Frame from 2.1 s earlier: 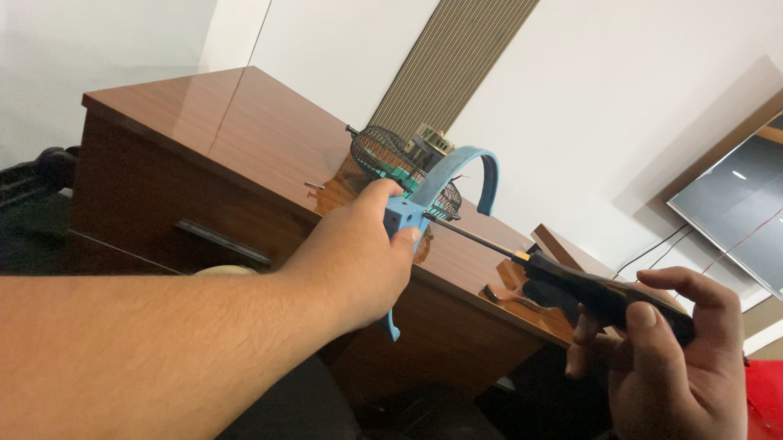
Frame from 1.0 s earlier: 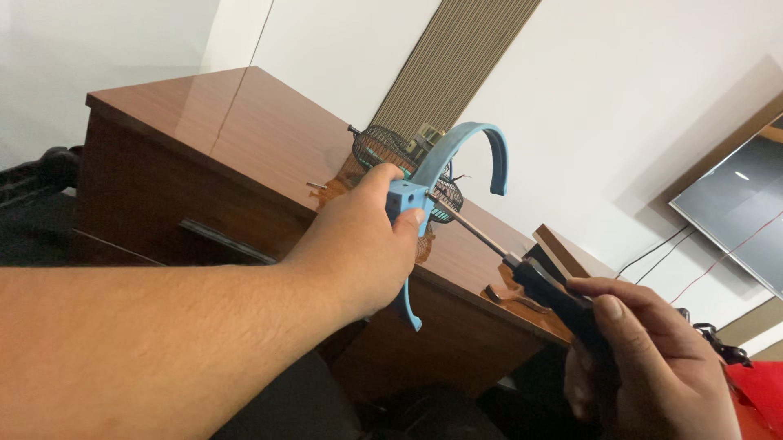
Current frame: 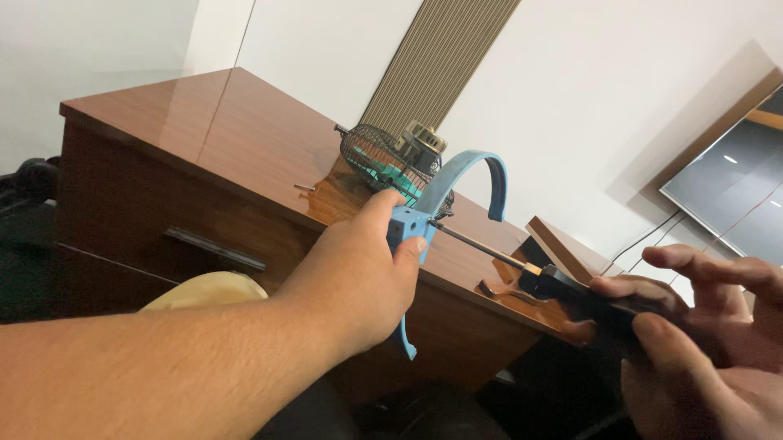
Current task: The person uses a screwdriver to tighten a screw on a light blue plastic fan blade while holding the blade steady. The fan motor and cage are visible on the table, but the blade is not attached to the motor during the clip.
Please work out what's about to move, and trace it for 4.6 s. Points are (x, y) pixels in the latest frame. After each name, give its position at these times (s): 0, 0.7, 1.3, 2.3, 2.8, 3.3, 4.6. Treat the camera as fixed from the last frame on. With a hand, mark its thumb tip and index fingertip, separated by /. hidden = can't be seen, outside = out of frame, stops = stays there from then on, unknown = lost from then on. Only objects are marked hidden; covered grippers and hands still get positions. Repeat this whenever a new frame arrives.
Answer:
black-handled screwdriver: (557, 284) (565, 282) (559, 289) (553, 277) (554, 279) (550, 280) (558, 267)
right hand: (649, 298)/(685, 244) (655, 313)/(733, 269) (664, 305)/(721, 269) (669, 293)/(685, 261) (677, 299)/(694, 264) (619, 321)/(678, 265) (636, 322)/(678, 281)

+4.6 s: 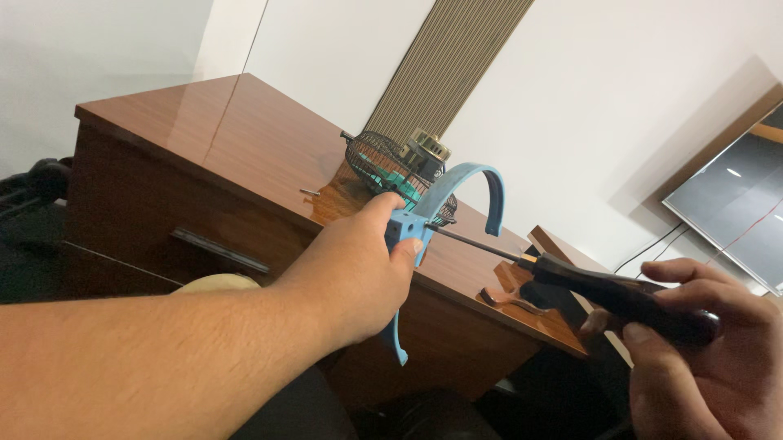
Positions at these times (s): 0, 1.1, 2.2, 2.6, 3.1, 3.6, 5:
light blue curved plastic fan part: (414, 225) (407, 217) (411, 221) (410, 209) (413, 221) stops
black-handled screwdriver: (563, 274) (546, 275) (549, 287) (545, 277) (550, 282) (550, 281) (545, 284)
left hand: (421, 241)/(407, 211) (406, 238)/(384, 205) (420, 238)/(410, 215) (417, 229)/(395, 203) (414, 243)/(394, 207) (414, 249)/(393, 218) (412, 242)/(387, 207)
right hand: (641, 331)/(684, 291) (622, 328)/(695, 275) (646, 308)/(676, 284) (595, 329)/(599, 312) (657, 299)/(671, 277) (679, 300)/(676, 287) (646, 313)/(655, 278)

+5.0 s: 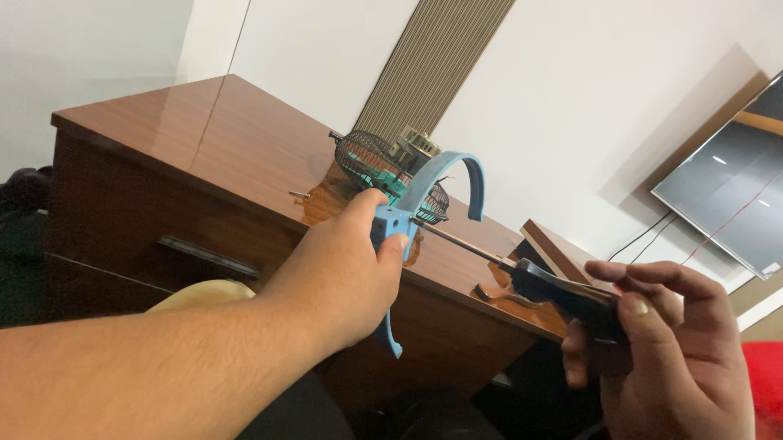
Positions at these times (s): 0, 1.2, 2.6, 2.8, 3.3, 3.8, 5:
light blue curved plastic fan part: (398, 220) (400, 209) (407, 216) (409, 216) (409, 219) (403, 215) (399, 199)
black-handled screwdriver: (533, 277) (538, 267) (557, 265) (561, 262) (557, 266) (553, 264) (538, 263)
left hand: (399, 241)/(373, 207) (403, 231)/(373, 192) (404, 246)/(381, 218) (409, 246)/(383, 190) (409, 248)/(382, 200) (399, 247)/(375, 206) (397, 232)/(370, 181)
right hand: (633, 301)/(641, 267) (683, 278)/(613, 273) (648, 291)/(655, 262) (646, 287)/(661, 251) (706, 282)/(639, 267) (638, 284)/(666, 245) (622, 291)/(631, 274)

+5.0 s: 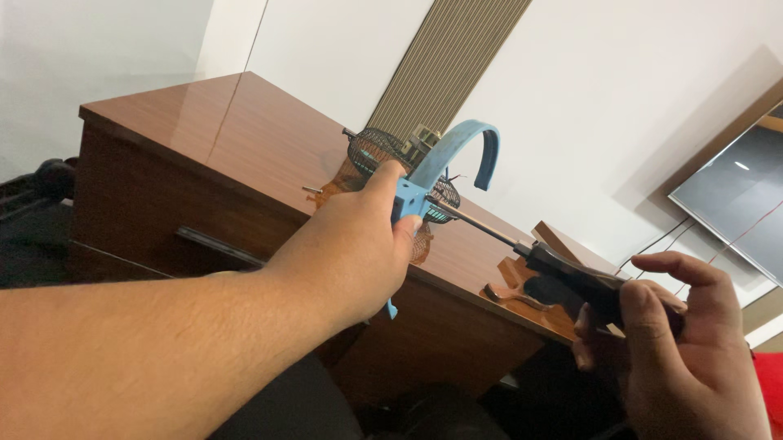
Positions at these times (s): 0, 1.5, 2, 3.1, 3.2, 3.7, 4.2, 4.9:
light blue curved plastic fan part: (414, 196) (418, 196) (414, 190) (398, 202) (392, 202) (394, 210) (400, 201) (382, 197)
black-handled screwdriver: (551, 265) (559, 267) (551, 267) (525, 266) (537, 261) (524, 270) (504, 284) (520, 263)
left hand: (411, 228)/(386, 178) (423, 227)/(394, 188) (411, 224)/(384, 176) (397, 223)/(374, 193) (402, 215)/(372, 188) (407, 218)/(374, 204) (410, 207)/(383, 190) (387, 194)/(363, 211)
right hand: (637, 296)/(647, 279) (637, 314)/(678, 272) (610, 331)/(645, 293) (580, 327)/(585, 311) (589, 321)/(597, 300) (594, 287)/(577, 287) (577, 305)/(567, 297) (599, 283)/(576, 284)

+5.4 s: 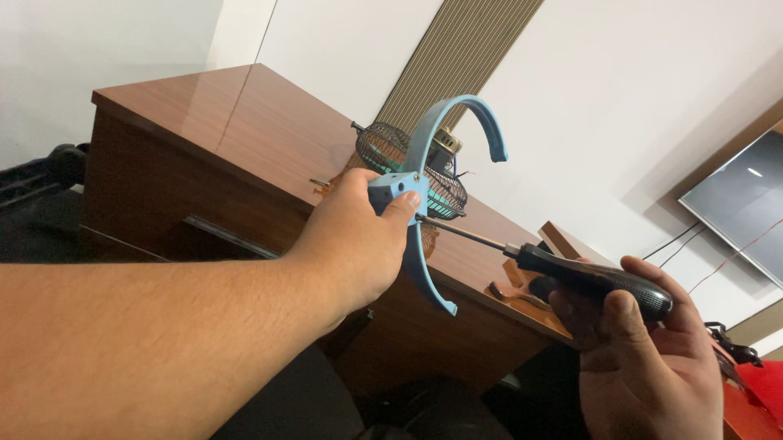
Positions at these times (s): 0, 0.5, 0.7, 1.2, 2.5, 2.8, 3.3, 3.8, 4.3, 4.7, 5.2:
light blue curved plastic fan part: (407, 188) (409, 186) (406, 184) (418, 200) (412, 197) (415, 191) (419, 194) (415, 194) stops
black-handled screwdriver: (538, 259) (545, 272) (537, 268) (556, 277) (549, 273) (546, 274) (550, 276) (548, 278) (551, 276) (543, 282) (537, 286)
left hand: (417, 194)/(387, 193) (412, 200)/(387, 191) (418, 190)/(386, 181) (424, 218)/(395, 196) (421, 207)/(389, 190) (414, 208)/(387, 191) (435, 200)/(405, 191) (418, 209)/(393, 195) (422, 206)/(399, 196) (424, 207)/(401, 193) (418, 212)/(388, 190)
right hand: (624, 292)/(629, 260) (621, 318)/(648, 277) (610, 309)/(615, 272) (650, 320)/(656, 260) (627, 325)/(650, 272) (661, 292)/(608, 286) (673, 303)/(645, 281) (638, 327)/(647, 279) (624, 342)/(662, 279) (654, 312)/(625, 291) (656, 321)/(622, 299)

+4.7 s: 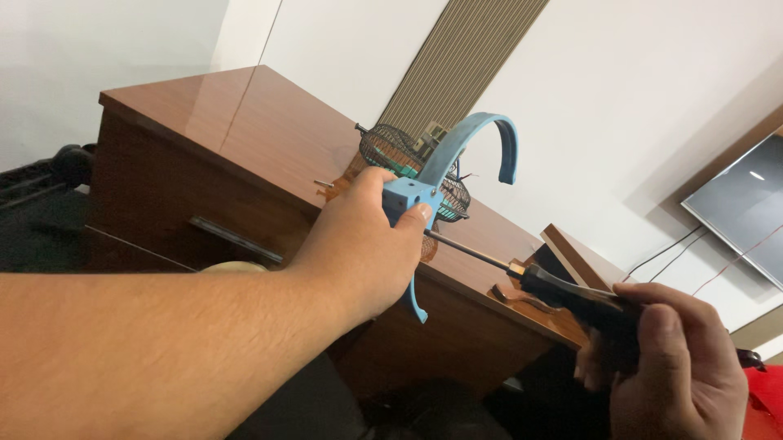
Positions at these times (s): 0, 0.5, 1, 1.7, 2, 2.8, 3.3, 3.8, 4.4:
light blue curved plastic fan part: (420, 197) (416, 200) (420, 205) (421, 205) (430, 207) (422, 207) (424, 218) (433, 219) (431, 211)
black-handled screwdriver: (546, 284) (539, 287) (543, 290) (543, 291) (557, 290) (548, 293) (544, 298) (555, 299) (559, 302)
left hand: (427, 208)/(404, 194) (421, 213)/(391, 191) (420, 224)/(395, 209) (424, 218)/(402, 201) (444, 211)/(420, 195) (427, 220)/(407, 210) (426, 231)/(406, 224) (435, 240)/(422, 228) (431, 231)/(409, 209)
right hand: (656, 314)/(628, 293) (659, 323)/(624, 301) (633, 328)/(640, 284) (662, 324)/(624, 297) (624, 333)/(679, 292) (677, 323)/(637, 296) (643, 321)/(633, 292) (640, 327)/(664, 289) (655, 340)/(662, 306)

